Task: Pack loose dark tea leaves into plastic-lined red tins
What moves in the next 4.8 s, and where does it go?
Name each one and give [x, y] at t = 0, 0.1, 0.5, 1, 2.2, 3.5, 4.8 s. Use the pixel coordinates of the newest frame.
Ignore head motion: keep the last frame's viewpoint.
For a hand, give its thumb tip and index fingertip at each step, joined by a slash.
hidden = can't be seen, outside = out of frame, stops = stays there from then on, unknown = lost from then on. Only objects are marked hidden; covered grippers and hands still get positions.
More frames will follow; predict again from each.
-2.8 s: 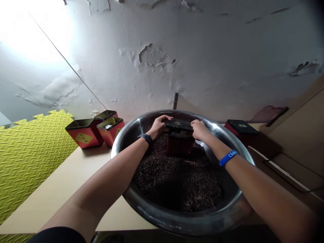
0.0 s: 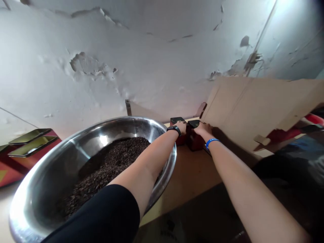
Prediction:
red tea tin: [195, 138] [193, 135] [188, 134] [173, 133] stops
black tin lid: [194, 124] [192, 122] [185, 121] [175, 123] stops
red tea tin: [36, 154] [36, 154] [36, 154] [35, 161] [118, 141] [119, 146] [113, 151]
left hand: [186, 134]/[187, 124] [183, 133]/[186, 123] [179, 127]/[181, 124] [56, 139]/[63, 138] [114, 142]/[117, 141] [118, 141]/[121, 141] [116, 140]/[117, 137]

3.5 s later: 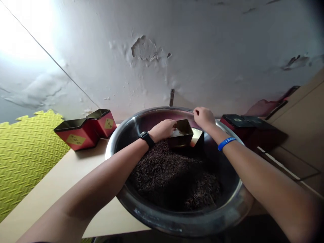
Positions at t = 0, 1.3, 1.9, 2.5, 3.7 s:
clear plastic liner bag: [175, 132] [180, 124] [181, 126] [177, 126] [180, 113]
left hand: [177, 130]/[177, 130] [176, 129]/[174, 125] [171, 123]/[178, 123] [170, 125]/[164, 121] [168, 109]/[165, 105]
right hand: [193, 115]/[193, 116] [185, 123]/[187, 122] [185, 125]/[187, 126] [183, 123]/[184, 120] [197, 103]/[196, 102]

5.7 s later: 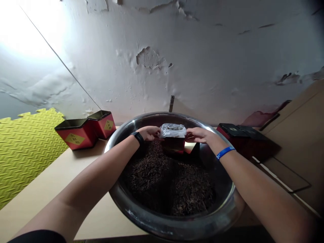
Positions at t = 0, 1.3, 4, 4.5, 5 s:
red tea tin: [173, 142] [173, 141] [173, 143] [173, 135] [162, 131]
clear plastic liner bag: [173, 131] [173, 133] [177, 136] [175, 131] [163, 125]
right hand: [184, 135]/[183, 134] [184, 145]/[184, 141] unknown

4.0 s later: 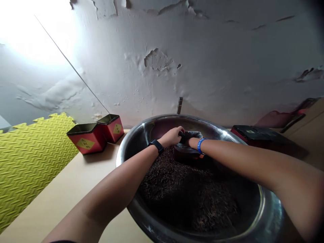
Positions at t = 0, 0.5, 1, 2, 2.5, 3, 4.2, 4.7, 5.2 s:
red tea tin: [187, 148] [186, 140] [173, 135] [177, 140] [181, 154] [183, 153] [177, 142] [177, 141] [183, 138]
clear plastic liner bag: [189, 140] [187, 134] [174, 129] [178, 133] [183, 138] [188, 143] [177, 133] [178, 134] [184, 132]
handful of dark tea leaves: hidden hidden hidden [174, 159] [186, 140] [181, 139] hidden [171, 176] [175, 146]
left hand: [179, 137]/[184, 132] [176, 134]/[180, 132] [162, 122]/[168, 118] [168, 128]/[174, 122] [178, 133]/[182, 131] [179, 135]/[185, 131] [167, 130]/[173, 124] [168, 130]/[174, 124] [175, 132]/[180, 128]

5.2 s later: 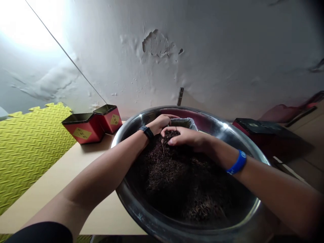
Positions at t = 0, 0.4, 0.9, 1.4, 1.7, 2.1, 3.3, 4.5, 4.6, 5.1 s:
red tea tin: [181, 130] [175, 142] [178, 141] [171, 117] [170, 106] [170, 99] [177, 125] [172, 125] stops
clear plastic liner bag: [183, 124] [178, 131] [180, 133] [172, 112] [172, 104] [173, 99] [178, 119] [174, 120] stops
handful of dark tea leaves: [171, 136] [177, 126] [180, 129] hidden hidden hidden [168, 151] hidden hidden [160, 175]
left hand: [173, 123]/[179, 119] [172, 126]/[180, 119] [173, 126]/[180, 124] [161, 108]/[163, 105] [159, 103]/[166, 95] [159, 97]/[167, 90] [167, 113]/[170, 110] [165, 115]/[168, 112] stops
right hand: [170, 145]/[164, 138] [177, 131]/[175, 127] [182, 116]/[176, 125] [180, 141]/[181, 139] [162, 171]/[165, 150] [162, 184]/[157, 161] [165, 162]/[160, 156] [164, 173]/[149, 160] [170, 203]/[146, 179] [166, 184]/[154, 177]

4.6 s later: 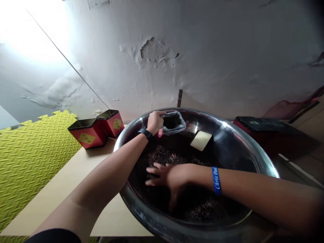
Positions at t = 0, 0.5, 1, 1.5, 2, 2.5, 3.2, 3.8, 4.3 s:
red tea tin: [172, 128] [172, 128] [176, 140] [177, 144] stops
clear plastic liner bag: [173, 122] [174, 123] [182, 127] [180, 137] [178, 138] [181, 136] [181, 136] [178, 137] [178, 133]
handful of dark tea leaves: hidden [162, 175] [171, 138] [176, 134] [175, 135] [169, 148] [161, 168] [176, 128] hidden
left hand: [163, 117]/[166, 114] [164, 118]/[167, 115] [172, 127]/[175, 126] [172, 129]/[177, 128] [173, 130]/[175, 130] [174, 129]/[176, 127] [173, 129]/[177, 128] [171, 130]/[172, 131] [172, 131]/[175, 131]
right hand: [172, 203]/[148, 180] [168, 184]/[155, 178] [171, 147]/[164, 142] [175, 133]/[173, 134] [176, 133]/[170, 136] [187, 198]/[161, 181] [160, 177]/[158, 177] [171, 127]/[171, 127] [168, 137]/[163, 138]

